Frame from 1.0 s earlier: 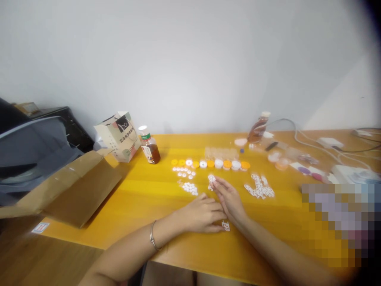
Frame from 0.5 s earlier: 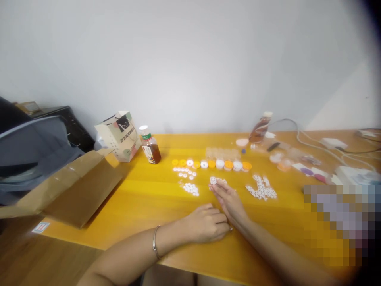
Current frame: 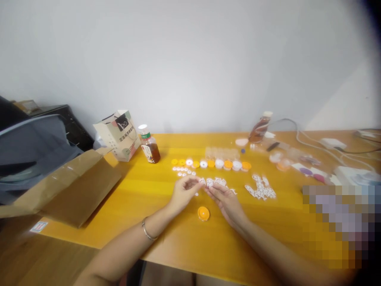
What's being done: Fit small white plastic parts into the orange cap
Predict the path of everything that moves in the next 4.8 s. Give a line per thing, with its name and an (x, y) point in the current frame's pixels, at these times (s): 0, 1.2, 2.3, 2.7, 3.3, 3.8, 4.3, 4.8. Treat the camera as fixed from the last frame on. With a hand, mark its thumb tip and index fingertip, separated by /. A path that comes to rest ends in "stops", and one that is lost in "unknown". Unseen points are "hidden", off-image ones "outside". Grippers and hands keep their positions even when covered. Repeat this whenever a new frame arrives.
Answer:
orange round cap: (204, 214) (204, 214) (204, 214) (204, 214) (204, 214) (203, 213) (205, 204) (207, 202)
small white plastic parts: (202, 182) (206, 186) (205, 186) (205, 186) (204, 186) (198, 179) (202, 190) (205, 198)
left hand: (202, 184)/(201, 181) (204, 186)/(206, 183) (204, 186)/(203, 182) (203, 184)/(203, 181) (205, 185)/(203, 181) (198, 179)/(197, 176) (204, 190)/(202, 189) (207, 198)/(206, 198)
right hand: (210, 189)/(212, 186) (207, 191)/(207, 189) (208, 190)/(207, 189) (208, 189)/(206, 190) (208, 189)/(207, 192) (204, 211)/(208, 198) (207, 210)/(208, 205) (206, 208)/(210, 203)

